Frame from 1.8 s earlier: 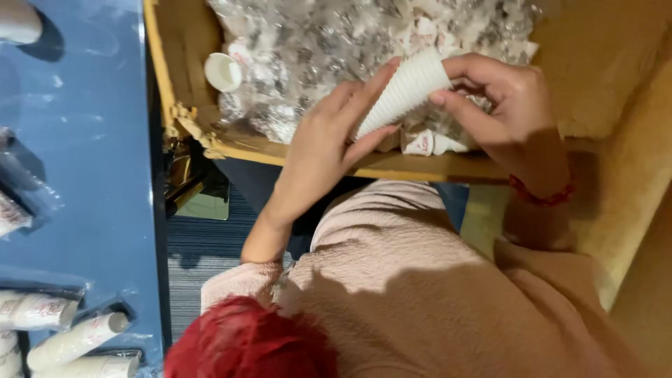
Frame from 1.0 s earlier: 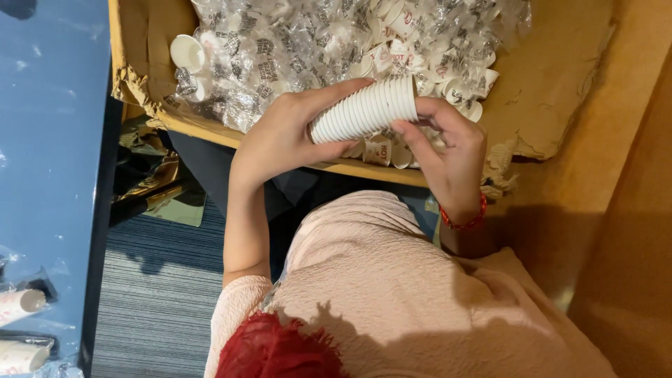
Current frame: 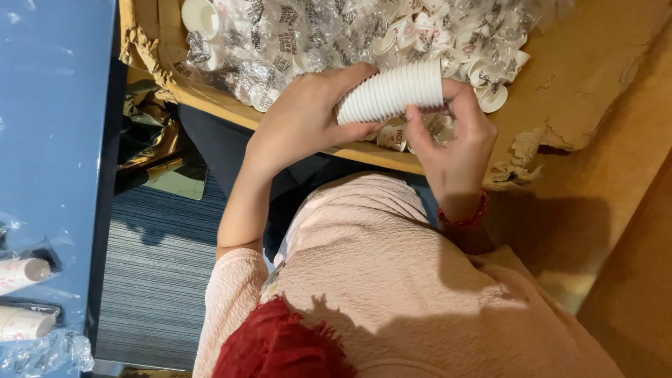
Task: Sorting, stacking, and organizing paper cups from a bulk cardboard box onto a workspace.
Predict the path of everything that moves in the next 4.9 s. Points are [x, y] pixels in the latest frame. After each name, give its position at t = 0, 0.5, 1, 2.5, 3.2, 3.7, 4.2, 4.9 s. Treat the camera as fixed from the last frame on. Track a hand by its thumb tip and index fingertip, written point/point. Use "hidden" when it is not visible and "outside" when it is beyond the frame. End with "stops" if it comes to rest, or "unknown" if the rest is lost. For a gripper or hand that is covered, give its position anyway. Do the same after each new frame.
tall stack of white paper cups: [388, 92] [385, 91] [376, 97] [355, 92] [355, 88] [356, 82] [357, 79] [356, 76]
left hand: [379, 127]/[377, 77] [380, 126]/[369, 71] [377, 132]/[356, 63] [344, 113]/[335, 71] [341, 109]/[336, 73] [327, 99]/[333, 69] [321, 90]/[335, 66] [315, 88]/[330, 62]
right hand: [411, 105]/[427, 85] [403, 106]/[419, 85] [398, 114]/[416, 89] [370, 114]/[405, 63] [362, 118]/[405, 60] [359, 114]/[403, 56] [351, 113]/[385, 59] [347, 118]/[383, 61]

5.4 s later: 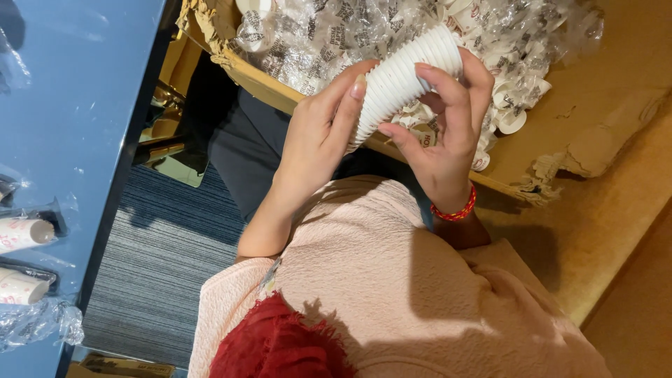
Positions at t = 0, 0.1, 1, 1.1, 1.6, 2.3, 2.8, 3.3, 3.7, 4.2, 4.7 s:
tall stack of white paper cups: [398, 80] [398, 79] [394, 73] [394, 73] [394, 72] [420, 53] [453, 38] [469, 38] [465, 57] [412, 53] [234, 31]
left hand: [359, 85]/[376, 64] [360, 85]/[376, 62] [355, 80]/[371, 58] [355, 80]/[373, 58] [356, 80]/[373, 58] [385, 70]/[393, 37] [425, 45]/[440, 11] [386, 86]/outside [378, 99]/[447, 12] [397, 109]/[408, 3] [285, 45]/[105, 38]
right hand: [375, 125]/[423, 74] [373, 126]/[424, 74] [371, 123]/[406, 56] [370, 127]/[406, 56] [367, 125]/[408, 50] [380, 113]/[432, 37] [402, 100]/[482, 26] [412, 95]/[507, 15] [399, 99]/[496, 53] [423, 119]/[476, 57] [420, 43]/[401, 17]

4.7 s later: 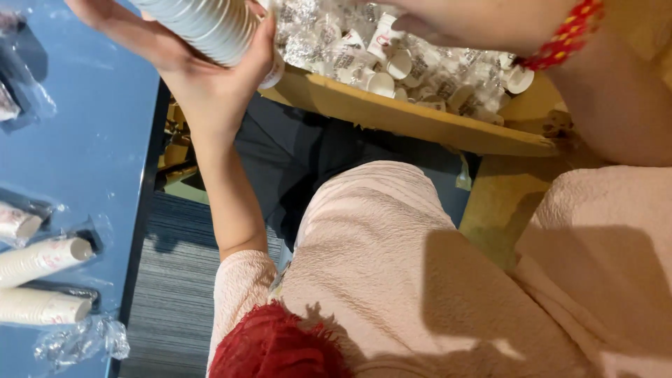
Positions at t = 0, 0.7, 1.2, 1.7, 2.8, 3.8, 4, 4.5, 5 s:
tall stack of white paper cups: [215, 26] [186, 140] [148, 115] [140, 104] [163, 121] stops
clear printed plastic sleeve: hidden hidden hidden outside [302, 123] [200, 197] [181, 161] [135, 116] [127, 136]
left hand: [259, 31]/[82, 16] [143, 136]/[161, 116] [108, 119]/[125, 120] [88, 125]/[118, 87] [247, 144]/[262, 115] [106, 173]/[110, 176] [54, 171]/[64, 179] [70, 162]/[69, 159] [88, 156]/[98, 160]
right hand: [390, 28]/[370, 5] [394, 45]/[387, 39] unknown

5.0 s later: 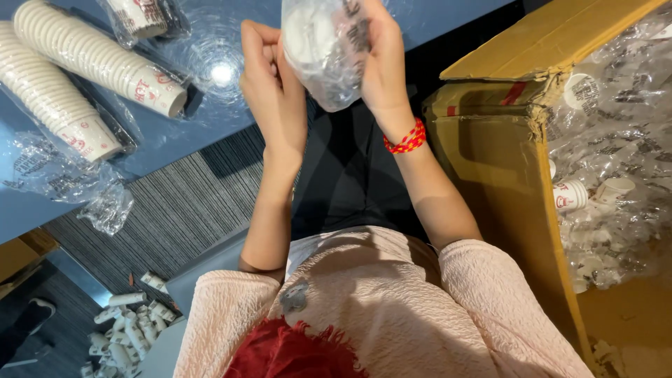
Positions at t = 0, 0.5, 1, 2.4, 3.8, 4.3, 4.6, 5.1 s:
tall stack of white paper cups: [312, 38] [324, 97] [404, 208] [438, 228] [418, 248] [240, 89] [224, 43] outside
clear printed plastic sleeve: [326, 53] [341, 122] [434, 264] [473, 281] [431, 273] [253, 106] [232, 51] outside
left hand: [283, 35]/[283, 47] [316, 49]/[304, 53] [427, 159]/[420, 159] [419, 252]/[385, 196] [402, 245]/[407, 207] [269, 56]/[213, 40] unknown
right hand: [341, 21]/[345, 15] [356, 36]/[358, 30] [460, 174]/[445, 174] [436, 249]/[453, 249] [401, 244]/[418, 226] [441, 251]/[468, 228] [446, 243]/[467, 223] [502, 260]/[534, 251]

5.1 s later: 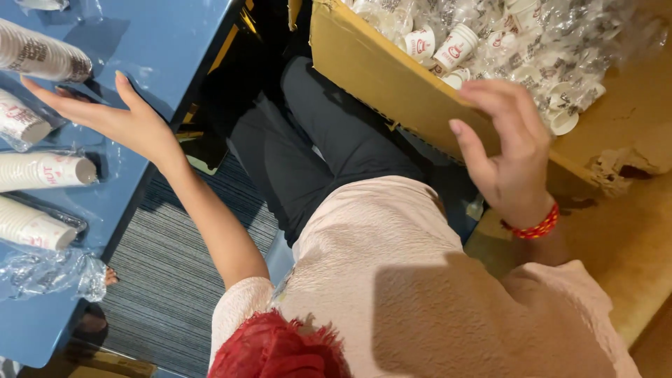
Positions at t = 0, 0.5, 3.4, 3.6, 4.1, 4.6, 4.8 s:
left hand: [116, 76]/[36, 94] [119, 73]/[15, 99] [170, 99]/[130, 115] [328, 109]/[267, 88] [420, 103]/[376, 48] [394, 115]/[373, 61] [335, 149]/[310, 113]
right hand: [448, 122]/[461, 91] [399, 118]/[426, 85] [391, 63]/[407, 32] [386, 65]/[391, 32] [394, 50]/[395, 19] [408, 43]/[415, 21] [407, 31]/[411, 1]

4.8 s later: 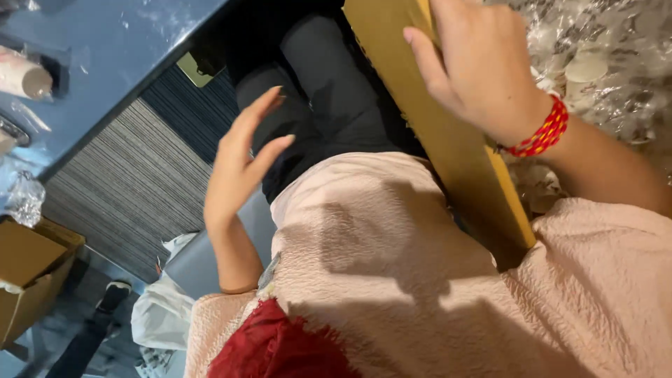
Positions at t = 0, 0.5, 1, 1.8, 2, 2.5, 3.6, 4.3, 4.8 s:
left hand: [291, 139]/[272, 88] [191, 129]/[161, 103] [173, 68]/[113, 36] [184, 72]/[121, 34] [199, 72]/[120, 34] [203, 70]/[121, 32] [139, 73]/[100, 35] [129, 59]/[84, 9] [144, 60]/[89, 1]
right hand: [413, 34]/outside [413, 37]/[437, 34] outside outside [480, 57]/[478, 16] [489, 29]/[487, 2] [420, 38]/[407, 43] [422, 1]/[418, 16] [426, 22]/[418, 24]

